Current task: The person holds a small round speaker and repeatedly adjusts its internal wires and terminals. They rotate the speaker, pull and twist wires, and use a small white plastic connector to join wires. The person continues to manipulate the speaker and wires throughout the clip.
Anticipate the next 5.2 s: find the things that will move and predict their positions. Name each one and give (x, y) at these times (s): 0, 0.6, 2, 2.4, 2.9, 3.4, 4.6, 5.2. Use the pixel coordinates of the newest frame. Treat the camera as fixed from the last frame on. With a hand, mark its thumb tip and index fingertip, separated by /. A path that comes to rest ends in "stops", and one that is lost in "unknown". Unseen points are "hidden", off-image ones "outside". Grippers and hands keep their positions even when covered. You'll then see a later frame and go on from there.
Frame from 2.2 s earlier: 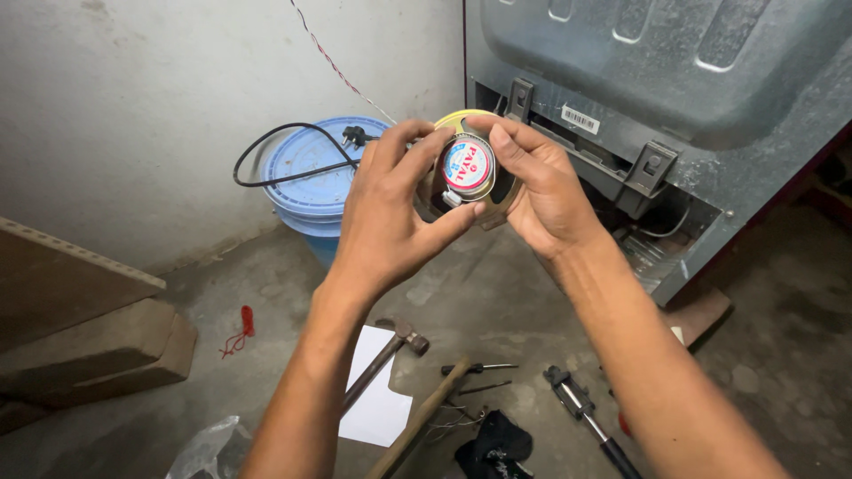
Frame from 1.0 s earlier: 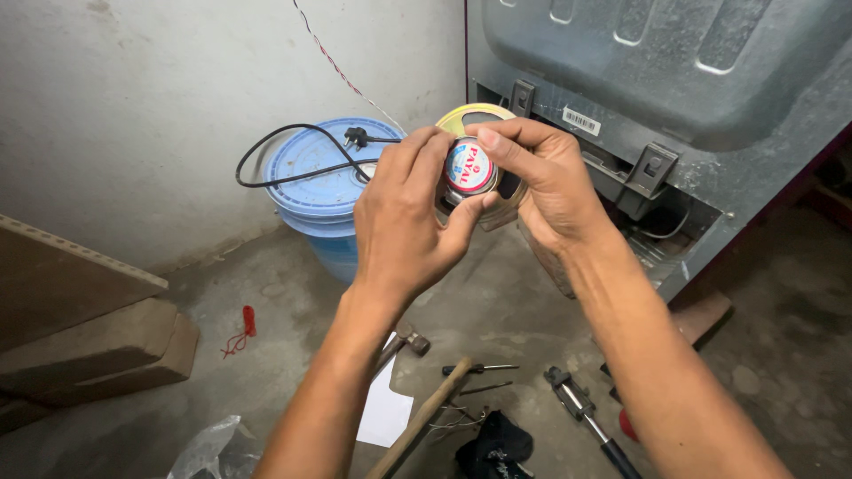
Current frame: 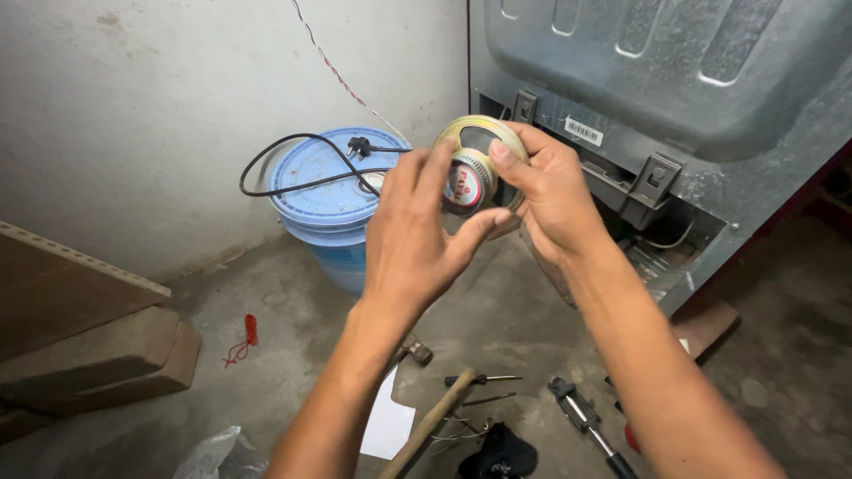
small round speaker: (475, 174) (468, 173) (481, 221) (483, 182) (454, 178) (486, 167) (494, 198) (489, 160)
metal hose clamp: (479, 162) (460, 174) (479, 202) (480, 176) (442, 176) (468, 172) (480, 197) (471, 155)
left hand: (495, 214)/(448, 144) (478, 199)/(442, 159) (485, 247)/(465, 181) (478, 214)/(469, 152) (457, 175)/(437, 159) (496, 206)/(461, 143) (492, 222)/(478, 160) (494, 168)/(480, 127)
right hand: (497, 142)/(480, 133) (484, 159)/(466, 149) (493, 199)/(471, 193) (499, 161)/(473, 157) (481, 152)/(446, 151) (487, 162)/(481, 119) (510, 144)/(470, 132) (530, 85)/(464, 100)

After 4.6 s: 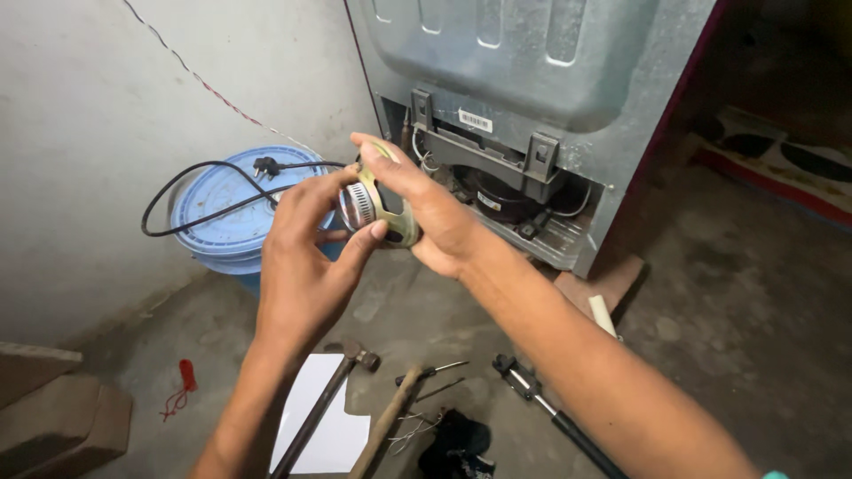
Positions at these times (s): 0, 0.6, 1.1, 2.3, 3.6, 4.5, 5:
small round speaker: (378, 202) (375, 166) (380, 142) (419, 198) (390, 179) stops
metal hose clamp: (359, 205) (353, 165) (351, 130) (410, 189) (383, 187) (375, 172) (378, 178)
left hand: (376, 226)/(351, 170) (375, 174)/(360, 135) (374, 156)/(354, 122) (383, 229)/(402, 157) (393, 222)/(358, 147) (394, 200)/(340, 139) (393, 210)/(364, 141)
right hand: (378, 150)/(351, 142) (393, 91)/(344, 111) (390, 101)/(352, 93) (410, 171)/(397, 146) (395, 136)/(374, 122) (393, 127)/(373, 136) (399, 128)/(378, 134)

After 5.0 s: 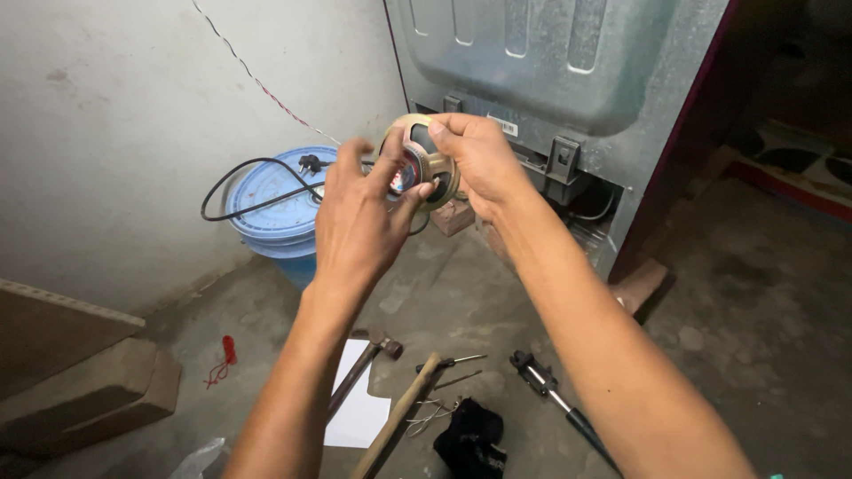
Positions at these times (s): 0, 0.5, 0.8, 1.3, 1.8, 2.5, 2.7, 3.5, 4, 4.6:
small round speaker: (419, 162) (410, 166) (393, 150) (405, 157) (405, 154) (413, 174) (415, 175) (423, 174) (421, 168) (415, 184)
metal hose clamp: (411, 165) (398, 167) (363, 143) (393, 138) (386, 138) (396, 144) (404, 142) (414, 136) (406, 136) (411, 147)
left hand: (423, 194)/(401, 132) (405, 192)/(391, 136) (402, 165)/(334, 118) (409, 179)/(356, 106) (407, 184)/(366, 106) (422, 185)/(387, 131) (420, 189)/(396, 133) (392, 201)/(392, 128) (388, 185)/(385, 140) (374, 177)/(381, 156)
right hand: (431, 123)/(412, 129) (415, 141)/(405, 139) (412, 128)/(402, 123) (416, 135)/(409, 126) (398, 146)/(399, 120) (398, 149)/(411, 125) (414, 142)/(406, 140) (433, 140)/(413, 137) (431, 124)/(409, 135) (427, 130)/(403, 146)

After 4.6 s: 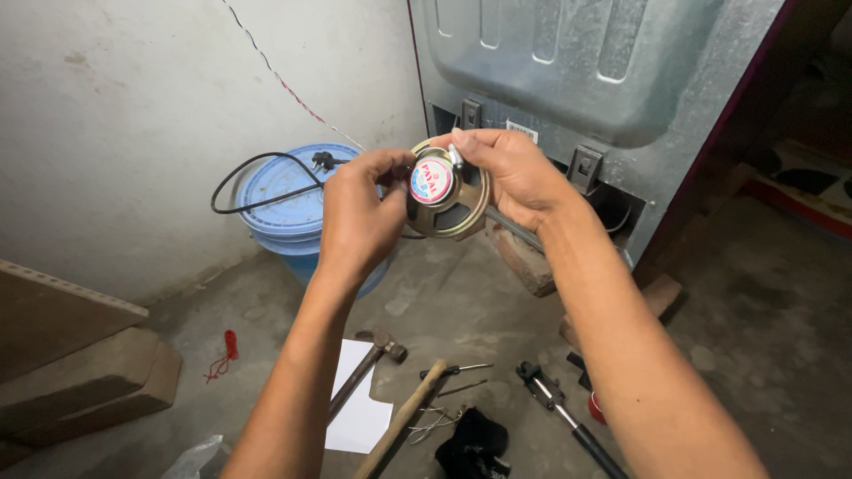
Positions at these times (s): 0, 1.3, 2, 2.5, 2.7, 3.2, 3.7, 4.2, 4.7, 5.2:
small round speaker: (442, 188) (451, 230) (466, 284) (484, 338) (490, 357) (496, 355) (505, 364) (504, 363) (501, 371) (501, 371)
metal hose clamp: (441, 150) (456, 187) (465, 262) (477, 322) (478, 342) (482, 331) (485, 349) (485, 322) (478, 247) (490, 212)
left hand: (402, 178)/(409, 158) (421, 212)/(430, 193) (439, 277)/(444, 272) (459, 331)/(458, 327) (467, 348)/(466, 345) (470, 344)/(469, 343) (472, 357)/(477, 354) (470, 334)/(471, 333) (457, 266)/(458, 261) (477, 251)/(490, 253)
right hand: (459, 134)/(431, 149) (468, 160)/(446, 180) (482, 256)/(467, 255) (496, 313)/(487, 313) (502, 333)/(495, 333) (512, 336)/(502, 336) (522, 347)/(514, 345) (517, 343)/(512, 341) (492, 241)/(479, 251) (514, 190)/(492, 192)

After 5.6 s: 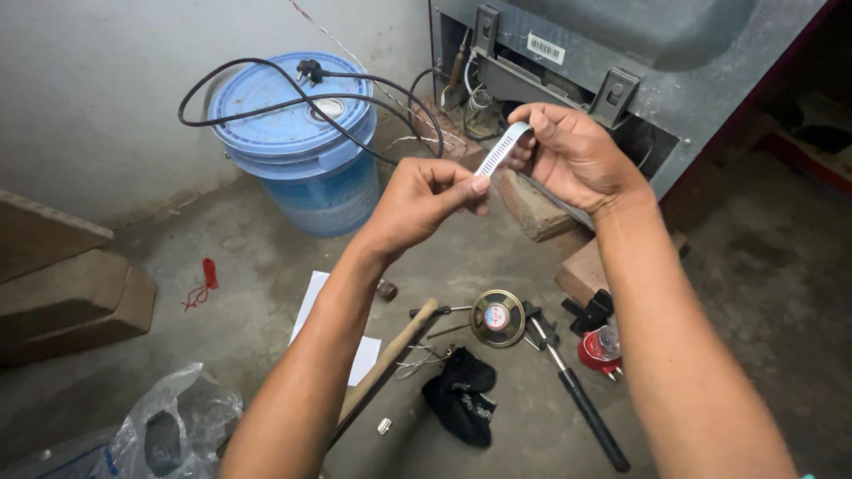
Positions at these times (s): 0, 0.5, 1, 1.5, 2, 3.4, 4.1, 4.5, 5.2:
metal hose clamp: (505, 144) (491, 162) (490, 156) (488, 149) (467, 130) (444, 143) stops
left hand: (485, 184)/(484, 200) (481, 167)/(499, 180) (486, 163)/(502, 166) (481, 159)/(495, 159) (461, 149)/(476, 138) (442, 142)/(457, 155) (432, 148)/(431, 152) (420, 151)/(431, 145) (423, 134)/(424, 130)
right hand: (542, 115)/(516, 120) (517, 140)/(493, 135) (503, 138)/(473, 125) (497, 130)/(469, 121) (488, 102)/(453, 104) (457, 149)/(428, 128) (452, 141)/(456, 136) (456, 140)/(461, 147) (452, 137)/(443, 153)

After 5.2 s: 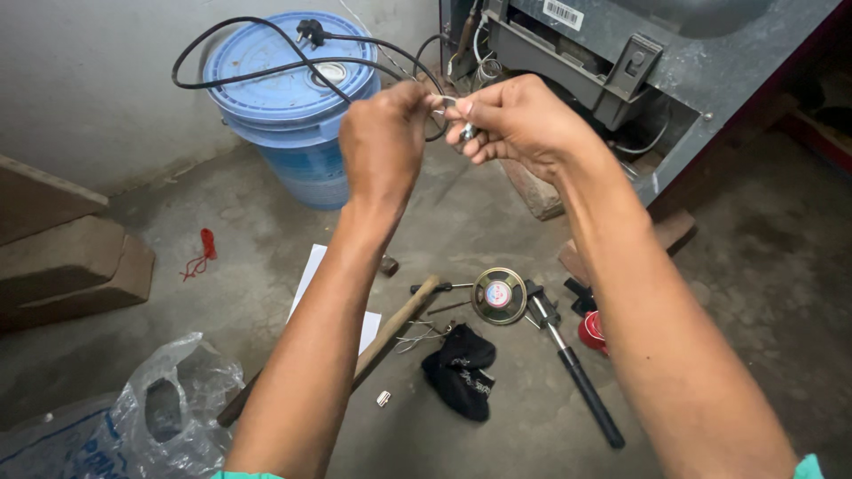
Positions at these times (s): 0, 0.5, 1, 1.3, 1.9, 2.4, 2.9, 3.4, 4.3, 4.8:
metal hose clamp: (457, 106) (464, 117) (467, 129) (464, 118) (461, 129) (458, 132) (450, 131) (461, 121) (452, 112) (440, 99)
left hand: (431, 97)/(432, 93) (437, 98)/(442, 91) (440, 106)/(451, 94) (441, 96)/(436, 96) (426, 109)/(437, 100) (425, 115)/(432, 112) (427, 113)/(425, 118) (473, 169)/(452, 94) (432, 130)/(435, 95) (426, 101)/(426, 98)
right hand: (462, 102)/(451, 119) (472, 108)/(454, 125) (472, 126)/(455, 128) (476, 113)/(459, 120) (460, 123)/(451, 121) (460, 118)/(449, 129) (454, 115)/(446, 129) (471, 102)/(454, 91) (473, 94)/(454, 99) (476, 85)/(457, 97)

